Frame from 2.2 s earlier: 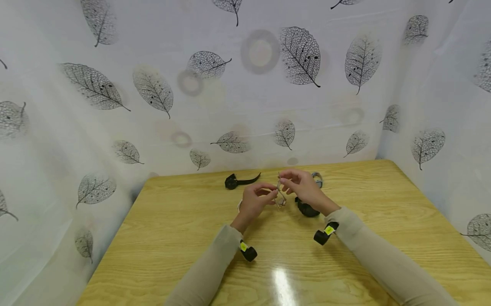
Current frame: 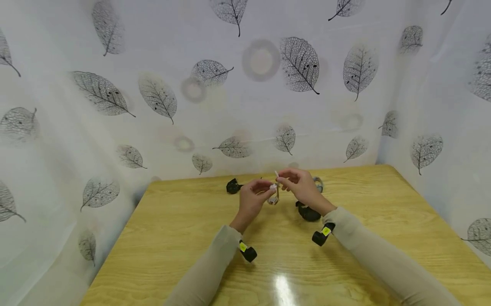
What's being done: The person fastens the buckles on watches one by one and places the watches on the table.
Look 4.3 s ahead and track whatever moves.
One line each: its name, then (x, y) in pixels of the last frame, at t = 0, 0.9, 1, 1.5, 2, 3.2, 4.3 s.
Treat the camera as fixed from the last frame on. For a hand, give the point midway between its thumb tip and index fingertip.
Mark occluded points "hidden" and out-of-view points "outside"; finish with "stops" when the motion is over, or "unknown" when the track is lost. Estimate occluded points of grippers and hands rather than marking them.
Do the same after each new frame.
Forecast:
left hand: (274, 186) (268, 187) (267, 188) (267, 188) (267, 189) (266, 187) (265, 181)
right hand: (277, 178) (277, 186) (277, 186) (274, 185) (274, 186) (271, 188) (276, 183)

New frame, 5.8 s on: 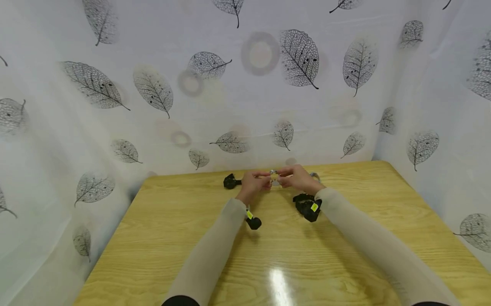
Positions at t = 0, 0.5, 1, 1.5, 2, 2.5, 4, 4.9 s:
left hand: (271, 176) (272, 179) (274, 181) (274, 181) (269, 174) (253, 171) (225, 176) (228, 179)
right hand: (278, 175) (278, 178) (279, 179) (280, 179) (280, 172) (269, 170) (245, 178) (246, 181)

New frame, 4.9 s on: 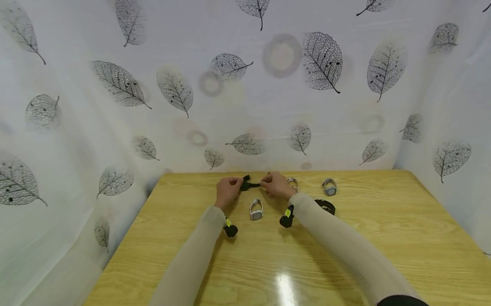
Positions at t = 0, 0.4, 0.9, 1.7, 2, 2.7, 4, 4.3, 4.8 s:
black strap watch: (249, 184) (252, 186) (258, 183) (261, 184) (262, 186) (267, 192) (275, 194) stops
left hand: (242, 180) (244, 178) (250, 175) (251, 173) (251, 174) (252, 178) (252, 177) (252, 177) (257, 173)
right hand: (260, 183) (261, 178) (265, 167) (268, 163) (268, 163) (272, 165) (269, 176) (270, 179) (266, 180)

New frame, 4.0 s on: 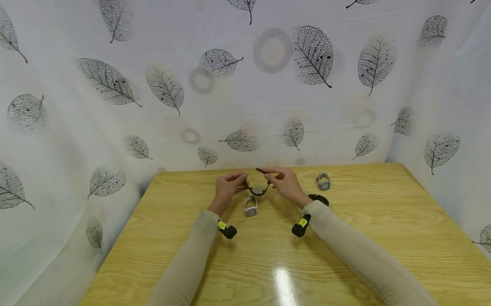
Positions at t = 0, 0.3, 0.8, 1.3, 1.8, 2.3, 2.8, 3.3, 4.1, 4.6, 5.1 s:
left hand: (246, 174) (245, 174) (250, 170) (254, 174) (256, 175) (258, 177) (258, 178) (258, 175) (259, 179) stops
right hand: (263, 173) (263, 176) (260, 177) (262, 176) (263, 178) (262, 179) (264, 179) (262, 177) (263, 183) stops

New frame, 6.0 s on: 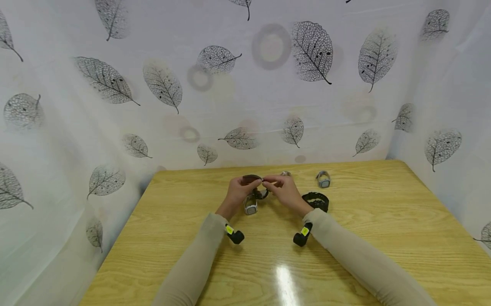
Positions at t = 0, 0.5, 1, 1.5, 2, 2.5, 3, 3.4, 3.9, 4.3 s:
right hand: (262, 180) (259, 171) (255, 175) (261, 168) (268, 169) stops

